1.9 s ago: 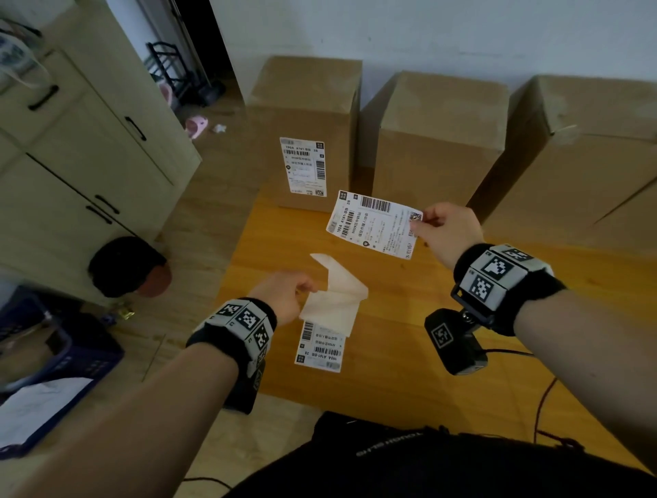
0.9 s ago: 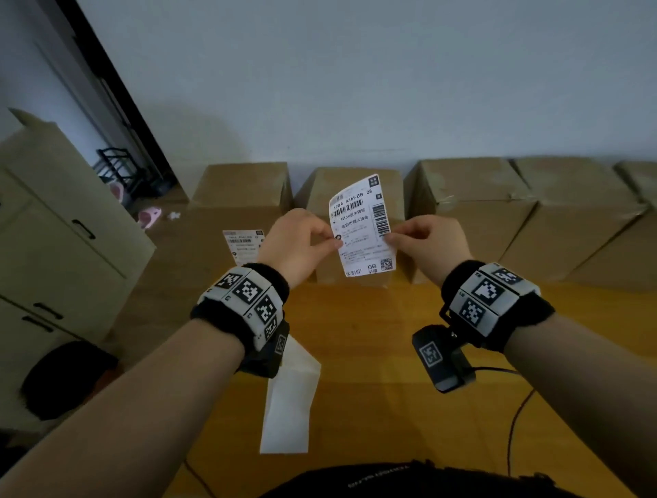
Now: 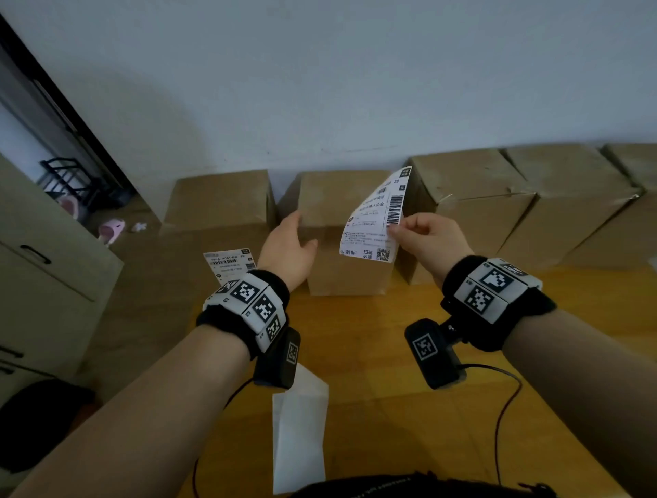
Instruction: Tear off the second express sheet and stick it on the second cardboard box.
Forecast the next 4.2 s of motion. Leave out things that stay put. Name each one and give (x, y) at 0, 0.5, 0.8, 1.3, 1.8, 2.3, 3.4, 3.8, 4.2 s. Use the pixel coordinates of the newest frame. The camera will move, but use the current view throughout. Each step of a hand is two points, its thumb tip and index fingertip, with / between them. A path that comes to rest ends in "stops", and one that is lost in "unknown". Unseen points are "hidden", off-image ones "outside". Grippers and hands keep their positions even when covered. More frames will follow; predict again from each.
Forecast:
white shipping label: (376, 219) (407, 226) (468, 243) (532, 283) (558, 281) (527, 328) (512, 331) stops
brown cardboard box: (341, 232) (384, 298) (456, 351) (513, 388) (521, 376) (508, 362) (499, 360) stops
left hand: (317, 240)/(304, 208) (331, 253)/(319, 209) (374, 272)/(356, 233) (439, 288)/(420, 250) (496, 410)/(467, 323) (489, 398)/(465, 310) (482, 395)/(465, 312) (482, 395)/(467, 312) (484, 393)/(489, 327)
right hand: (390, 228)/(390, 236) (420, 235)/(424, 243) (476, 253)/(483, 259) (531, 293)/(545, 298) (565, 304)/(560, 302) (537, 343)/(548, 351) (525, 349)/(543, 353) (524, 348)/(545, 353) (522, 348)/(535, 351)

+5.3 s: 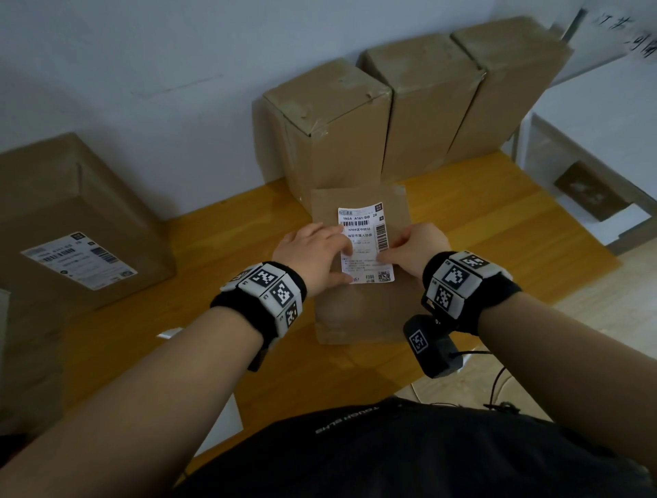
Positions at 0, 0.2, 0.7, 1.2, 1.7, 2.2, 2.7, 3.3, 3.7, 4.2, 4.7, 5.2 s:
white shipping label: (364, 244) (364, 244) (363, 245) (363, 245) (363, 245) (363, 245) (363, 245) (365, 249) (309, 265) (230, 249) (200, 230) (184, 220)
brown cardboard box: (363, 269) (363, 269) (363, 269) (363, 269) (363, 269) (363, 269) (363, 269) (368, 267) (312, 271) (221, 239) (174, 192) (162, 183)
left hand: (355, 277)/(353, 251) (353, 276)/(352, 252) (353, 275)/(349, 224) (353, 274)/(350, 211) (361, 281)/(352, 225) (359, 276)/(365, 246) (360, 269)/(354, 221) (354, 267)/(322, 230) (289, 253)/(260, 236) (196, 252)/(155, 237) (163, 232)/(141, 209) (92, 228)/(54, 179)
right hand: (378, 256)/(393, 257) (375, 257)/(394, 251) (358, 258)/(360, 217) (360, 262)/(371, 211) (381, 281)/(381, 226) (373, 283)/(363, 248) (370, 271)/(372, 226) (376, 257)/(403, 231) (326, 254)/(354, 220) (235, 215)/(266, 190) (175, 164)/(239, 178) (178, 150)/(216, 170)

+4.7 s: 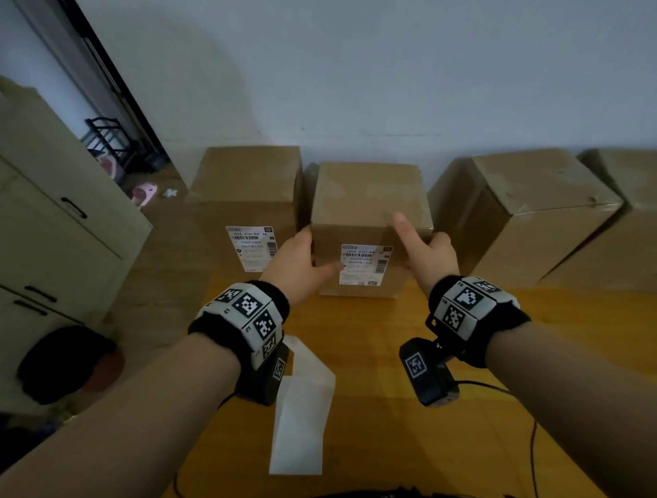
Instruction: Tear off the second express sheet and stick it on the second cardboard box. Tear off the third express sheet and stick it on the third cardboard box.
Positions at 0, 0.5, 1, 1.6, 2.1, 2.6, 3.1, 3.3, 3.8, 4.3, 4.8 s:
white shipping label: (364, 265) (353, 249) stops
brown cardboard box: (368, 228) (352, 212) stops
strip of shipping labels on backing paper: (303, 409) (303, 409) (303, 409) (303, 409) (300, 405) (299, 398) (303, 393) (305, 388) (301, 383) (299, 383) (304, 384)
left hand: (346, 261)/(331, 231) (287, 231)/(281, 183) (285, 232)/(281, 185) (270, 317)/(265, 292) (277, 442)/(277, 439) (280, 407)/(270, 379) (287, 329)/(286, 308) (298, 323)/(291, 295) (282, 295)/(283, 286) (286, 300)/(287, 288) (288, 308)/(285, 302)
right hand: (392, 210)/(420, 233) (386, 193)/(397, 216) (382, 190)/(392, 217) (346, 274)/(373, 281) (313, 414)/(311, 414) (313, 347)/(313, 333) (315, 312)/(311, 291) (293, 313)/(291, 294) (291, 305)/(285, 291) (291, 305)/(283, 294) (294, 311)/(293, 313)

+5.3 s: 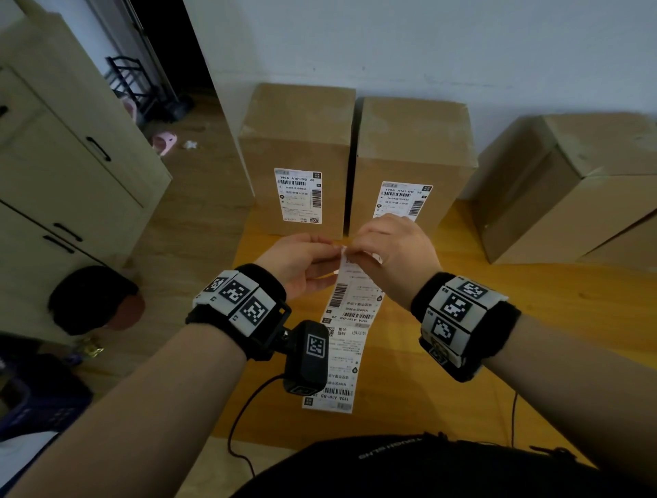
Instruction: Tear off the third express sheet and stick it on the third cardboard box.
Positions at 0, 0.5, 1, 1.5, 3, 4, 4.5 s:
strip of shipping labels on backing paper: (346, 331) (341, 330) (336, 333) (350, 338) (354, 359) outside outside
white shipping label: (355, 285) (345, 267) (358, 257) (407, 261) (429, 263) (437, 244) (601, 234)
left hand: (340, 252)/(339, 247) (311, 251)/(325, 244) (327, 263)/(302, 243) (322, 261)/(285, 258) (338, 282)/(339, 282) (420, 269)/(405, 264) (570, 252)/(567, 253)
right hand: (349, 251)/(348, 257) (365, 253)/(364, 258) (393, 257)/(391, 259) (443, 236)/(443, 236) (481, 237)/(478, 235) (480, 254)/(478, 255) (651, 273)/(635, 260)

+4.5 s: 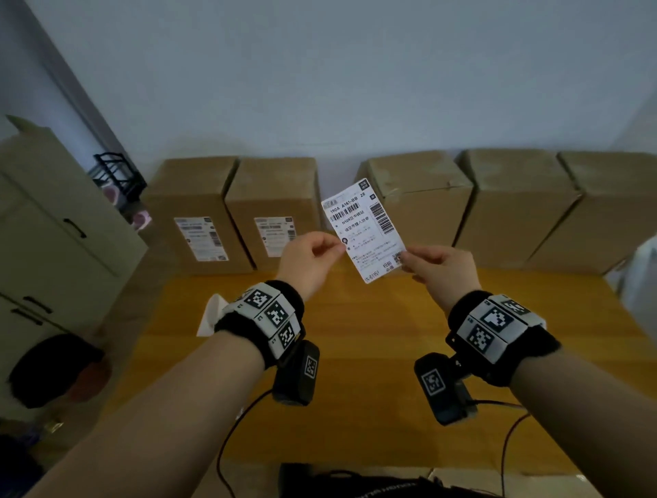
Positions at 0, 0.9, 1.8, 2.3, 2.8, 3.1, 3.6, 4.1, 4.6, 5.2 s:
white shipping label: (364, 230) (445, 207) (416, 215) (412, 231) (415, 252) (414, 260) (418, 258) (420, 253) (413, 262) (412, 264)
brown cardboard box: (419, 205) (405, 209) (397, 251) (407, 262) (410, 274) (412, 275) stops
left hand: (344, 244)/(347, 246) (407, 214)/(397, 169) (370, 231)/(353, 243) (384, 261)/(367, 248) (392, 284)/(369, 248) (391, 287)/(369, 250) (391, 289)/(368, 250) (391, 290)/(368, 251) (390, 290)/(369, 251) (389, 280)/(371, 249)
right hand: (402, 253)/(400, 246) (467, 210)/(465, 212) (437, 217)/(438, 218) (429, 235)/(431, 234) (433, 255)/(433, 256) (431, 261)/(433, 260) (436, 263)/(437, 263) (440, 259)/(438, 259) (431, 264)/(431, 264) (431, 267)/(433, 268)

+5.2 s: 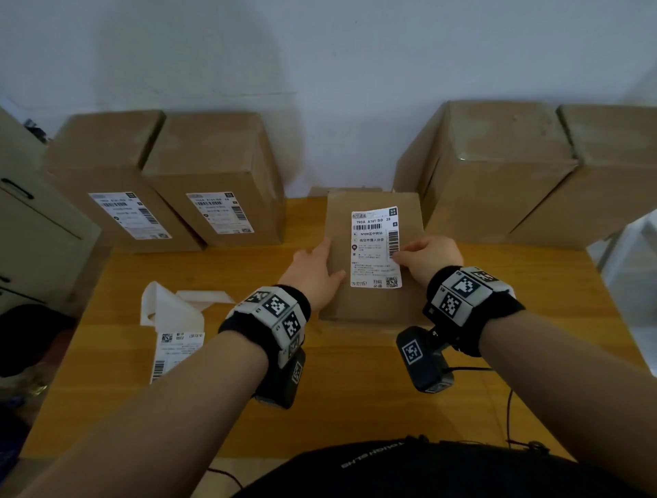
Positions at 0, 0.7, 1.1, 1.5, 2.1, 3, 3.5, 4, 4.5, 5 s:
white shipping label: (375, 247) (377, 252) (376, 252) (376, 252) (376, 252) (376, 252) (371, 242) (341, 217) (321, 214) (318, 210)
brown cardboard box: (374, 261) (374, 261) (374, 261) (374, 261) (374, 261) (376, 264) (372, 250) (341, 208) (319, 176) (317, 171)
left hand: (345, 269)/(327, 230) (369, 281)/(364, 244) (360, 278)/(364, 248) (355, 280)/(361, 246) (357, 279)/(358, 243) (360, 281)/(321, 256) (344, 272)/(321, 251) (319, 255)/(298, 223) (302, 249)/(283, 219) (284, 252)/(270, 224)
right hand: (394, 253)/(397, 254) (393, 252)/(402, 246) (375, 278)/(368, 242) (376, 285)/(378, 224) (374, 287)/(355, 245) (408, 314)/(404, 268) (392, 271)/(418, 249) (369, 242)/(391, 222) (337, 209)/(366, 208) (336, 204)/(358, 207)

